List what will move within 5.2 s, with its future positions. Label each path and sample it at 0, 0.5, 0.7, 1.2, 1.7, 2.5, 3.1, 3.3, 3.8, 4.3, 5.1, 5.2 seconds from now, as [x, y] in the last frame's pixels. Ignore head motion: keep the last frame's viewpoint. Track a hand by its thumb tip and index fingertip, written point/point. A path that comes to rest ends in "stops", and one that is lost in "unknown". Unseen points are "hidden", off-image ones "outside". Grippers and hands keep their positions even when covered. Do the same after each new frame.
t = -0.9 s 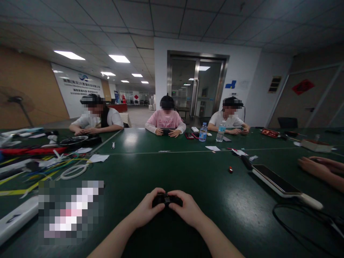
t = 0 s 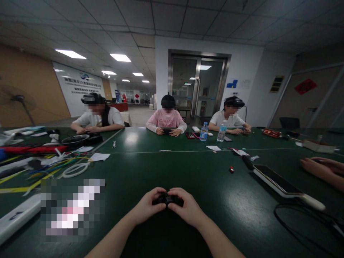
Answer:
tiny dark plug-in piece: hidden hidden hidden hidden hidden hidden hidden hidden [175, 192] [181, 186] [188, 179] [189, 179]
right hand: [170, 206]/[167, 195] [169, 207]/[167, 199] [170, 208]/[167, 200] [169, 209]/[167, 201] [169, 209]/[167, 201] [170, 209]/[167, 201] [170, 208]/[167, 201] [170, 206]/[168, 199] [175, 195]/[173, 190] [181, 187]/[180, 182] [190, 181]/[189, 177] [190, 181]/[189, 177]

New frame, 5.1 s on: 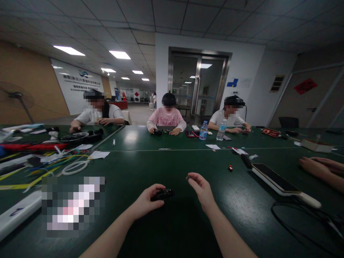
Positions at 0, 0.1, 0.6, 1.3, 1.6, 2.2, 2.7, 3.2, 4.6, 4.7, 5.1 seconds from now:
tiny dark plug-in piece: [188, 177] [188, 177] [184, 181] [178, 185] [174, 189] hidden hidden hidden hidden hidden hidden
right hand: [189, 179]/[188, 175] [189, 179]/[188, 175] [186, 182]/[185, 177] [178, 188]/[177, 183] [173, 193]/[172, 187] [167, 205]/[165, 197] [169, 204]/[166, 193] [171, 200]/[168, 188] [173, 203]/[170, 191] stops

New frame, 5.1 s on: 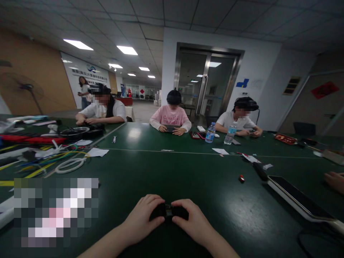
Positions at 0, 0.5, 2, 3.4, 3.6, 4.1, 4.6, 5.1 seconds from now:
left hand: [161, 221]/[166, 204] [160, 219]/[165, 202] [162, 221]/[165, 204] [165, 223]/[167, 204] [162, 225]/[165, 196] [54, 201]/[75, 186] [55, 200]/[75, 186] [125, 194]/[133, 182]

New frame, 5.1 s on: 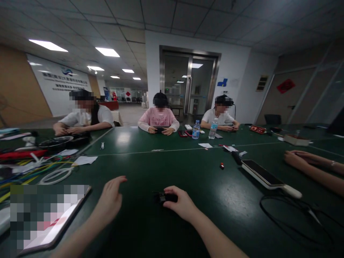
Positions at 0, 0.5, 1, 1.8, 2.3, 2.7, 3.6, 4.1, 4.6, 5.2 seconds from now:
small black device: [164, 197] [166, 193] [161, 201] [164, 198] [158, 204] [157, 202] [157, 198] stops
tiny dark plug-in piece: hidden hidden hidden hidden hidden hidden [164, 194] [172, 188] [178, 183] [171, 188]
left hand: [120, 192]/[126, 181] [153, 183]/[166, 188] [156, 185]/[166, 191] [163, 201]/[164, 192] [157, 212]/[159, 200] [156, 213]/[161, 197] [156, 210]/[159, 195] stops
right hand: [166, 206]/[165, 191] [169, 200]/[166, 187] [164, 212]/[158, 197] [165, 205]/[164, 196] [162, 211]/[159, 203] [161, 210]/[158, 201] [164, 201]/[162, 195] [173, 191]/[172, 184] [180, 184]/[177, 178] [172, 191]/[171, 184]

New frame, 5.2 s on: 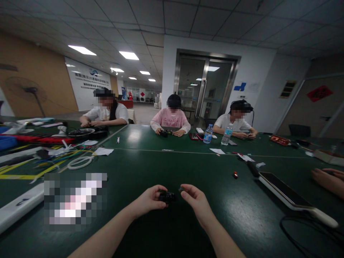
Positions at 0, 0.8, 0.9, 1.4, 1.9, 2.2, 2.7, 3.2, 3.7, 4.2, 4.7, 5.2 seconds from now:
right hand: [181, 192]/[181, 186] [170, 204]/[168, 197] [170, 205]/[168, 198] [171, 209]/[167, 200] [173, 203]/[169, 197] [173, 203]/[169, 195] [174, 202]/[170, 192] [174, 202]/[169, 193] [173, 202]/[168, 196] [173, 203]/[168, 190] [170, 209]/[166, 199] [173, 205]/[168, 193]

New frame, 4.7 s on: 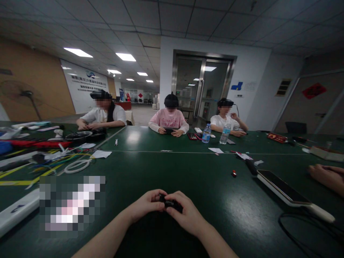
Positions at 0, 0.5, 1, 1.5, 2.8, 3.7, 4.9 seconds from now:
left hand: [165, 206]/[169, 198] [164, 202]/[167, 193] [164, 202]/[166, 192] [164, 203]/[166, 192] [164, 203]/[166, 190] [166, 208]/[168, 194] [166, 209]/[168, 194]
right hand: [168, 210]/[164, 200] [172, 206]/[166, 194] [173, 205]/[168, 193] [172, 205]/[168, 194] [173, 203]/[170, 189] [170, 205]/[168, 197] [174, 200]/[171, 196]

